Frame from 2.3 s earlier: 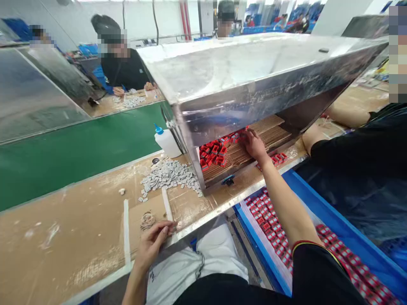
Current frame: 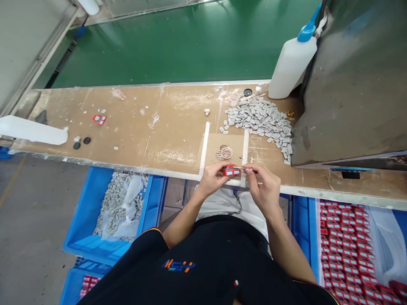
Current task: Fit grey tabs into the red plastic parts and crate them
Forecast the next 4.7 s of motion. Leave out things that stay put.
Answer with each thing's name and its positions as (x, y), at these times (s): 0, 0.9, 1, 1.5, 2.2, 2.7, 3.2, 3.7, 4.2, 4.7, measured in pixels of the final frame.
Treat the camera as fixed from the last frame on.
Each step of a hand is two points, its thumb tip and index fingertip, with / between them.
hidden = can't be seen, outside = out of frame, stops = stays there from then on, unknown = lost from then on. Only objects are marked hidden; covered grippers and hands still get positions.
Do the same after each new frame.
red plastic part: (232, 171) (232, 172) (231, 172) (228, 171) (232, 174) (231, 180) (231, 182) (229, 179) (243, 180) (250, 184)
thin wooden glue stick: (242, 168) (237, 170) (237, 170) (233, 162) (228, 152) stops
left hand: (232, 175)/(233, 166) (233, 176)/(234, 168) (233, 175)/(234, 167) (234, 177)/(233, 168) (233, 179)/(234, 167) (231, 183)/(233, 174) (232, 184)/(234, 176) (232, 182)/(232, 177) (243, 193)/(245, 183) (251, 188)/(246, 190)
right hand: (248, 169)/(241, 170) (242, 170)/(234, 173) (243, 171)/(234, 173) (229, 152)/(224, 148) (258, 140)/(252, 142) (238, 176)/(236, 177) (235, 177)/(236, 181) (234, 180)/(232, 185) (242, 187)/(247, 173) (251, 189)/(247, 185)

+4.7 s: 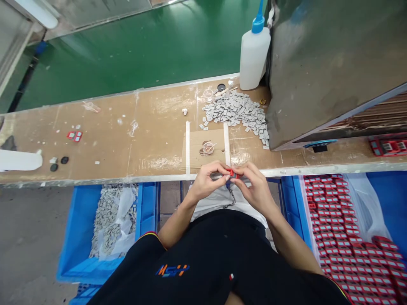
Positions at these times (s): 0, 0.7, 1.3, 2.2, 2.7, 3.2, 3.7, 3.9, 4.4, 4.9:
red plastic part: (232, 173) (230, 172) (304, 171) hidden hidden hidden hidden hidden hidden hidden
red plastic part: hidden hidden hidden hidden (334, 148) (226, 170) (215, 167) stops
thin wooden glue stick: (211, 147) (211, 147) (211, 147) (211, 147) (211, 147) (211, 147) (211, 146) (211, 147) (216, 148) (221, 162)
left hand: (233, 177)/(229, 179) (231, 179)/(233, 169) (226, 175)/(230, 167) (227, 168)/(230, 169) (229, 171)/(232, 171) (228, 171)/(228, 163) (219, 171)/(218, 163) stops
right hand: (233, 178)/(229, 174) (233, 173)/(235, 180) (309, 174)/(305, 175) (380, 129)/(379, 126) (320, 153)/(331, 147) (219, 170)/(222, 168) (213, 145)/(210, 145) (215, 147)/(212, 149) (221, 146)/(222, 148) (226, 161)/(226, 161)

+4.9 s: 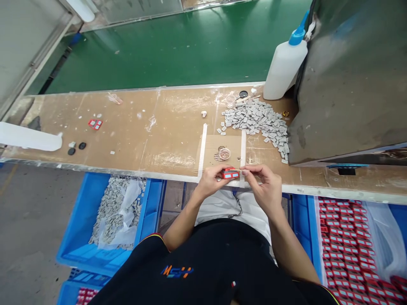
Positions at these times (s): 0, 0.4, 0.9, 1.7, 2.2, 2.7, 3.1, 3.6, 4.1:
red plastic part: (231, 174) (231, 174) (231, 173) (229, 174) (228, 174) (230, 175) (230, 180) (230, 182) (228, 178)
thin wooden glue stick: (237, 170) (237, 170) (240, 165) (227, 153) stops
small grey tab: hidden hidden hidden hidden hidden (238, 168) (229, 174) hidden hidden
left hand: (232, 178)/(233, 169) (233, 178)/(233, 170) (233, 179)/(233, 170) (232, 180)/(233, 170) (232, 180)/(232, 169) (231, 184)/(231, 171) (234, 186)/(231, 176) (233, 186)/(230, 179) (231, 184)/(229, 174)
right hand: (244, 171)/(243, 171) (244, 171)/(242, 171) (248, 168)/(248, 168) (263, 144)/(261, 140) (265, 146)/(257, 146) (239, 169)/(237, 167) (233, 172)/(231, 176) (236, 177)/(232, 185) (229, 181)/(228, 173)

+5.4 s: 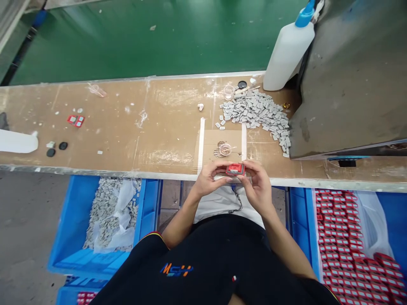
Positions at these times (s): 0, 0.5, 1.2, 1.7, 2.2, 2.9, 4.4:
red plastic part: (235, 169) (233, 173) (381, 184) outside outside hidden hidden
red plastic part: hidden hidden hidden hidden outside (229, 178) (228, 172)
thin wooden glue stick: (228, 148) (228, 148) (228, 148) (228, 148) (228, 148) (228, 148) (237, 165)
left hand: (232, 180)/(233, 165) (236, 181)/(236, 170) (233, 175)/(231, 170) (238, 171)/(231, 168) (246, 187)/(240, 186) (238, 186)/(231, 175) (232, 178)/(230, 170)
right hand: (238, 174)/(238, 164) (239, 177)/(239, 178) (386, 186)/(379, 190) outside outside (251, 176)/(249, 161) (246, 164)/(240, 165)

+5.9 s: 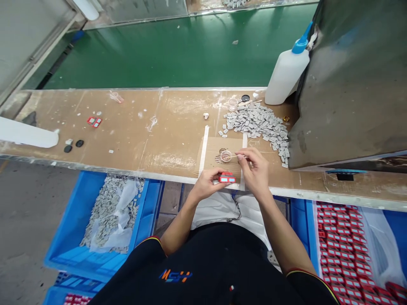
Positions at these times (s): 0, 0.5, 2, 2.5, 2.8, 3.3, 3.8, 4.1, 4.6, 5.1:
red plastic part: (226, 178) (227, 177) (228, 183) (229, 184) (228, 185) (226, 183) (227, 182) (224, 184) (224, 188) (233, 181)
small grey tab: hidden (246, 131) (231, 177) (231, 179) hidden hidden hidden hidden hidden hidden
left hand: (230, 184)/(230, 176) (230, 184)/(230, 175) (229, 189)/(229, 177) (229, 189)/(231, 178) (229, 188)/(229, 180) (232, 189)/(229, 182) (228, 187)/(229, 178) (229, 189)/(227, 182) (227, 190)/(227, 190) (229, 189)/(230, 184)
right hand: (239, 154)/(233, 156) (248, 136)/(240, 137) (233, 176)/(233, 181) (233, 177)/(234, 182) (233, 178)/(235, 185) (230, 183)/(232, 190) (230, 184)/(228, 177) (228, 183)/(228, 186) (227, 186)/(232, 192) (232, 188)/(232, 178)

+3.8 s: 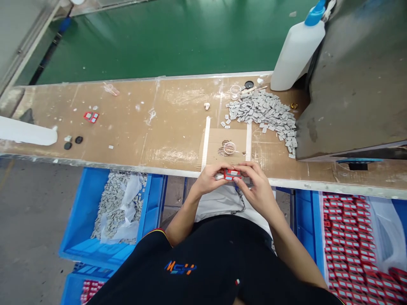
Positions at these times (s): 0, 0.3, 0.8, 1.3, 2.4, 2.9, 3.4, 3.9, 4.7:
red plastic part: (231, 175) (228, 177) (228, 181) (237, 174) (326, 190) outside outside hidden hidden
red plastic part: hidden hidden hidden hidden hidden hidden outside (259, 194) (228, 168)
left hand: (233, 180)/(233, 170) (233, 182)/(231, 175) (231, 183)/(231, 183) (233, 182)/(234, 177) (230, 174)/(233, 175) (232, 174)/(230, 174) (237, 172)/(233, 173) (252, 206)/(259, 176) (235, 177)/(231, 164)
right hand: (234, 177)/(232, 170) (232, 176)/(232, 179) (232, 179)/(237, 185) (236, 181)/(237, 171) (321, 195)/(323, 187) outside outside (259, 205)/(260, 188) (240, 146)/(234, 148)

